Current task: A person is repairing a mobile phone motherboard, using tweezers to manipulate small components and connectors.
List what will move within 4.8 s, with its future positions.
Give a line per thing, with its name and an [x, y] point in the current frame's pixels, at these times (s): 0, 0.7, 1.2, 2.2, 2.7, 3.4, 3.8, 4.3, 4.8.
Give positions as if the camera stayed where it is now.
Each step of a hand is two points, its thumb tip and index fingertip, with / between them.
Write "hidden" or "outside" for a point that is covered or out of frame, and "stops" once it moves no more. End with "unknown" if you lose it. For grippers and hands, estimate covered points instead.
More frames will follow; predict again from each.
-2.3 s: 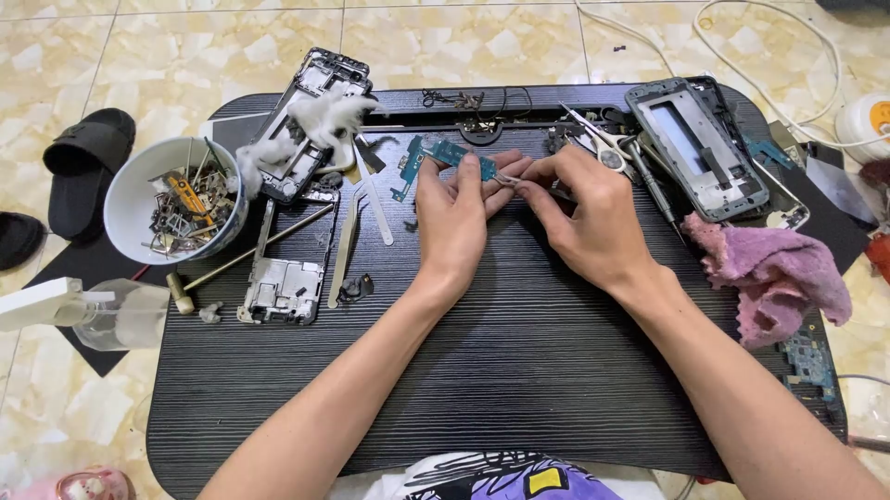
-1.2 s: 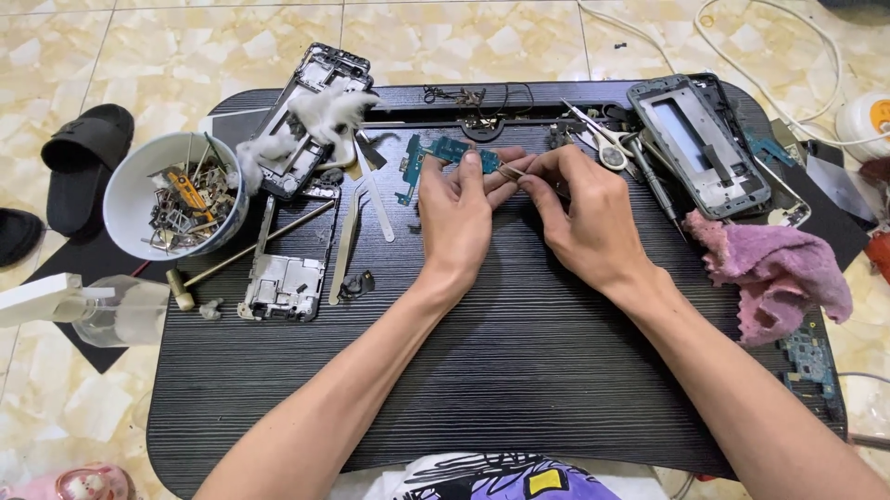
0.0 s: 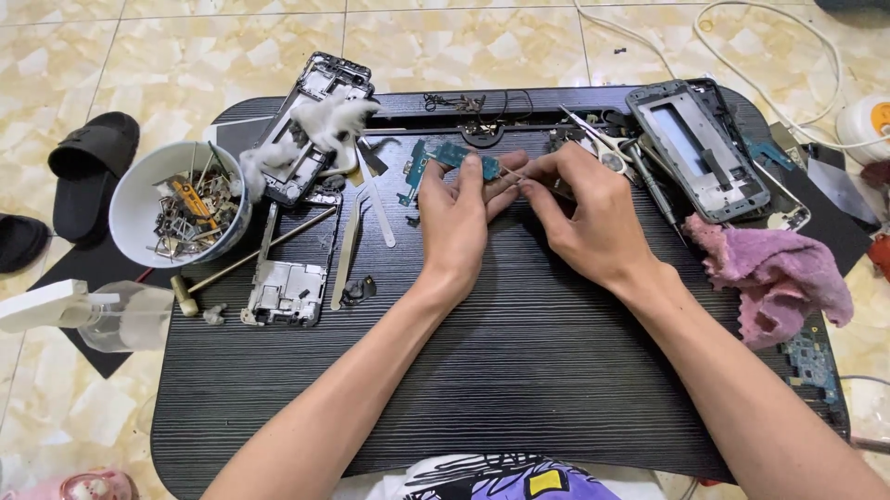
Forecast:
right hand: [526, 180]/[524, 174] [525, 177]/[523, 175] [518, 176]/[522, 178] [530, 179]/[523, 185] [520, 179]/[525, 175] [517, 189]/[513, 193] [523, 187]/[520, 193] [528, 181]/[527, 180] [523, 175]/[527, 174]

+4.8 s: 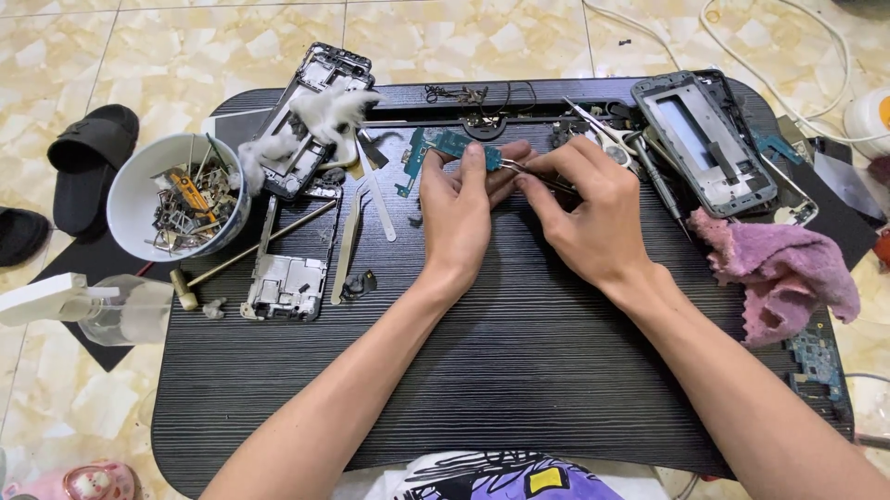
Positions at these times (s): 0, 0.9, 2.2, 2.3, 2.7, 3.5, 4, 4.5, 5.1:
teal L-shaped phone motherboard: [445, 143] [446, 143] [509, 137] [511, 138] [510, 144] [521, 149] stops
curved metal tweezers: [528, 172] [527, 171] [551, 154] [551, 160] [542, 151] [549, 159] stops
left hand: [469, 146]/[472, 146] [470, 146]/[470, 145] [505, 166]/[508, 144] [509, 167]/[515, 143] [509, 174]/[505, 141] [503, 186]/[518, 151] [504, 192]/[519, 150] [507, 176]/[518, 147] [510, 184]/[495, 143]
right hand: [524, 170]/[528, 168] [521, 172]/[529, 171] [555, 160]/[545, 145] [552, 160]/[540, 143] [553, 155]/[542, 148] [553, 161]/[539, 143] stops

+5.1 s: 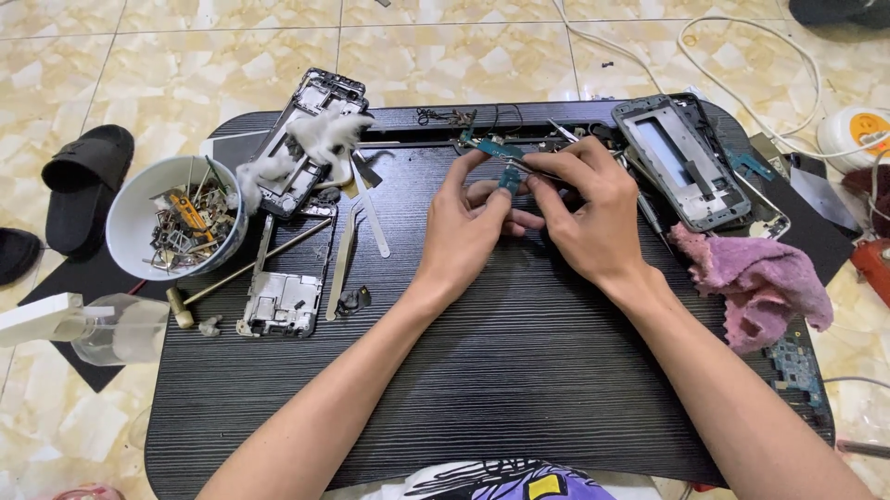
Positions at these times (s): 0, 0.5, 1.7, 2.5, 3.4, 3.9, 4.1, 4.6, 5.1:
teal L-shaped phone motherboard: [510, 162] [502, 168] [501, 173] [493, 175] stops
curved metal tweezers: [538, 172] [532, 172] [528, 166] [528, 169] [519, 170] [517, 172] stops
left hand: [499, 195]/[484, 155] [496, 186]/[489, 156] [495, 184]/[477, 147] [478, 171]/[481, 153] [467, 163]/[473, 158] stops

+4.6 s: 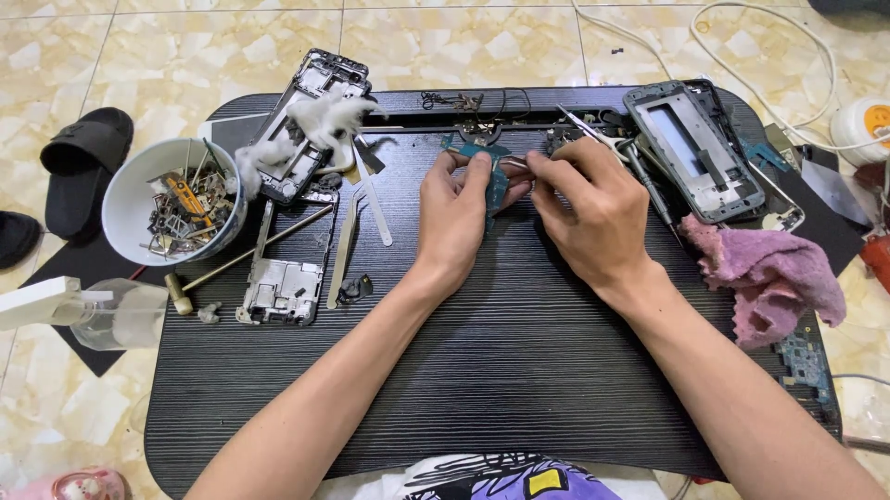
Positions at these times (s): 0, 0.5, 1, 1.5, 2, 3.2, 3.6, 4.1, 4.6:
right hand: [542, 170]/[529, 162] [539, 172]/[526, 165] [539, 171]/[526, 165] [535, 180]/[521, 171] [543, 169]/[527, 161] [537, 174]/[524, 167] [538, 167]/[523, 158] [537, 155]/[520, 147] [536, 158]/[520, 158]

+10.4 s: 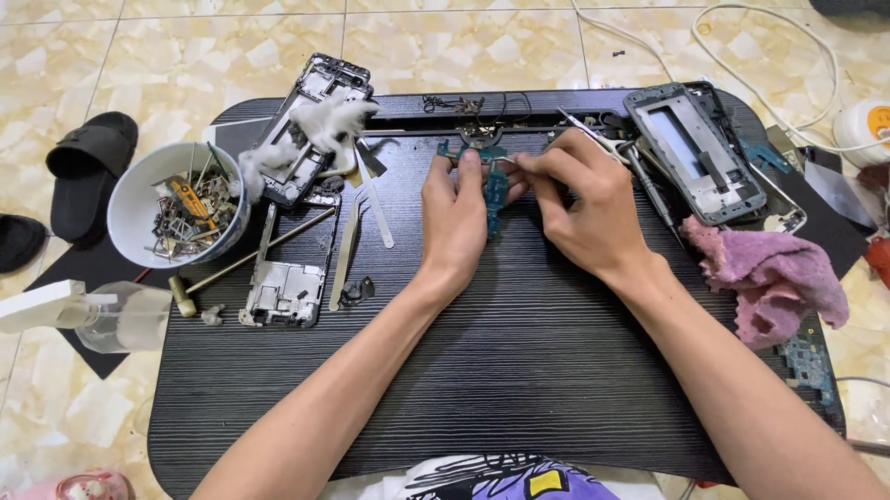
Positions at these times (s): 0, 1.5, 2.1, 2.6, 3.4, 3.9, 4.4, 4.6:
left hand: [464, 156]/[479, 155] [457, 147]/[475, 148] [457, 150]/[470, 139] stops

